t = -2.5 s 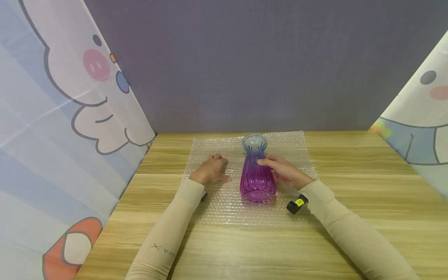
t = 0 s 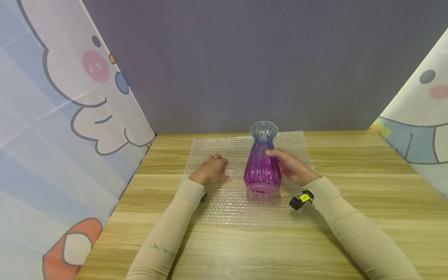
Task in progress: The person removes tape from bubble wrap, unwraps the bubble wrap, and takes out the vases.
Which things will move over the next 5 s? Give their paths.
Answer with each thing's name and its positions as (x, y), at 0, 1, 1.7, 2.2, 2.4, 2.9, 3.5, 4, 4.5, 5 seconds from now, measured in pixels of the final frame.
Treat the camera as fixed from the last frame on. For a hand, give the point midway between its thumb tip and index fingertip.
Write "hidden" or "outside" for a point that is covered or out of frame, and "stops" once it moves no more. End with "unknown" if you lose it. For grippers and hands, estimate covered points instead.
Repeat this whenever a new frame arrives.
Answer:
purple and blue glass vase: (263, 159) (267, 153) (275, 149) (276, 148) (276, 147) (277, 145) (281, 143) (283, 142) (286, 142) (288, 141)
right hand: (266, 154) (270, 149) (277, 143) (279, 142) (279, 142) (281, 142) (285, 138) (287, 137) stops

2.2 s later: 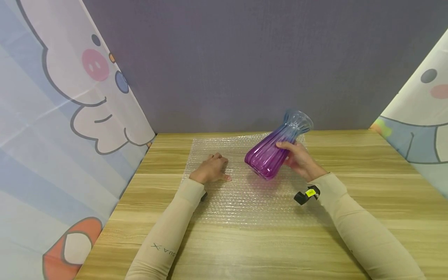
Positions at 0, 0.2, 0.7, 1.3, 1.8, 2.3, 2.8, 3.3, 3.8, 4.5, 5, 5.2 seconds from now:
purple and blue glass vase: (276, 147) (276, 146) (277, 145) (281, 143) (284, 142) (286, 141) (288, 140) (291, 139) (294, 138) (298, 135) (300, 134) (302, 134)
right hand: (279, 142) (279, 142) (281, 141) (285, 137) (287, 137) (288, 137) (289, 137) (291, 137) (295, 136) (299, 135) (303, 135) (304, 134)

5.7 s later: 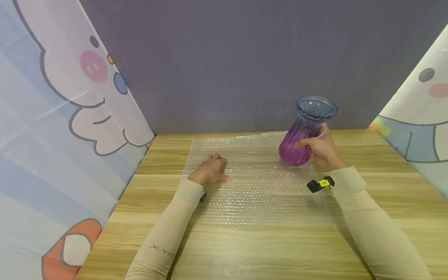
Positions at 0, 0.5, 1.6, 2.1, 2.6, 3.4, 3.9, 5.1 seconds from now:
purple and blue glass vase: (305, 133) (309, 132) (318, 129) (322, 128) (326, 128) (331, 130) stops
right hand: (307, 133) (310, 132) (318, 129) (323, 129) (329, 130) (335, 131) (336, 132) (332, 127)

